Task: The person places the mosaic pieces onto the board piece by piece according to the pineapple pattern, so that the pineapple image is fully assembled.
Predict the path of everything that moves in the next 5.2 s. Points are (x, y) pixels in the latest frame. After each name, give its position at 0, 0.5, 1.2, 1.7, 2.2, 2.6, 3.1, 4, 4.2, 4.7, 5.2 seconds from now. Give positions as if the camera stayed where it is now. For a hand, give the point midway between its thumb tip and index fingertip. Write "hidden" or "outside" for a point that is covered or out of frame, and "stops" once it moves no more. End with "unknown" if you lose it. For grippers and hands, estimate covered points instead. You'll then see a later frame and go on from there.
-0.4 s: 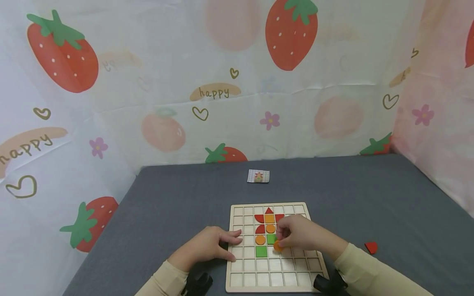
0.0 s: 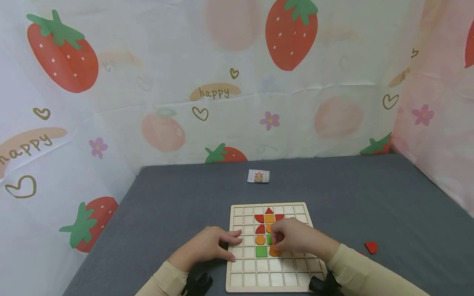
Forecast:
green square mosaic piece: (344, 264) (344, 264) (344, 264) (344, 264) (344, 264) (344, 264) (344, 264) (343, 268) (344, 269) (311, 246) (290, 245)
right hand: (270, 240) (271, 240) (273, 235) (291, 232) (280, 250) (279, 249) (306, 242) (334, 259) (333, 257) (304, 237) (285, 236)

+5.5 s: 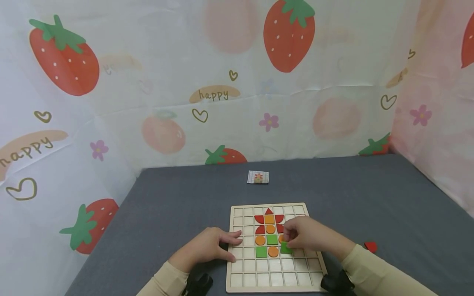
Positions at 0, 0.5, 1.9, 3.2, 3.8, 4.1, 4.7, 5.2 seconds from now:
red quarter-circle mosaic piece: (356, 256) (356, 256) (356, 256) (355, 256) (338, 236) (320, 236) (286, 246) (269, 258)
right hand: (281, 238) (281, 240) (330, 233) (345, 249) (326, 233) (309, 234) (281, 244) (266, 251)

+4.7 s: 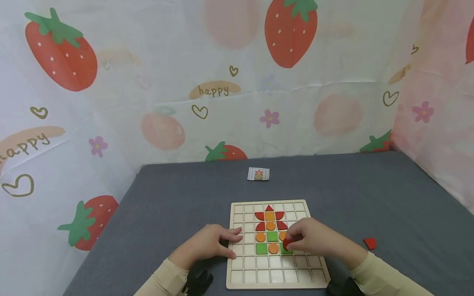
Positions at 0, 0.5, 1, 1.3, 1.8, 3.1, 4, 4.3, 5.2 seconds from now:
red quarter-circle mosaic piece: (287, 243) (269, 256) (262, 261) stops
right hand: (281, 241) (267, 249) (262, 251) (263, 250) (262, 251) (255, 254) (257, 254) (260, 252) (314, 232)

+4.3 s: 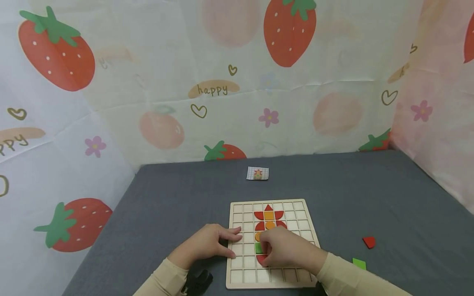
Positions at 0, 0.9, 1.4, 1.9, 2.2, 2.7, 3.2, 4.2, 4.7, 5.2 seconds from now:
green square mosaic piece: (359, 264) (359, 264) (359, 264) (358, 265) (354, 264) (318, 245) (284, 251) (274, 261) stops
right hand: (259, 252) (313, 231) (344, 249) (349, 258) (344, 254) (311, 237) (280, 241) (271, 250) (284, 236) (330, 229)

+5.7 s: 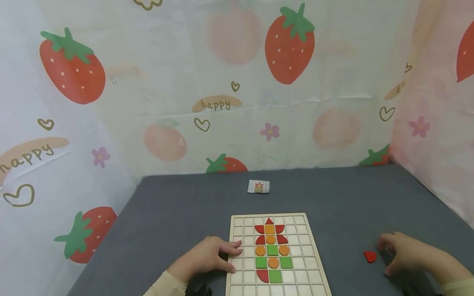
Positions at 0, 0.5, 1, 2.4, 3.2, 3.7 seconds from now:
red quarter-circle mosaic piece: (370, 257) (370, 257) (370, 255) (318, 256) (288, 274) hidden
right hand: (369, 252) (371, 259) (358, 249) (309, 250) (283, 263) unknown

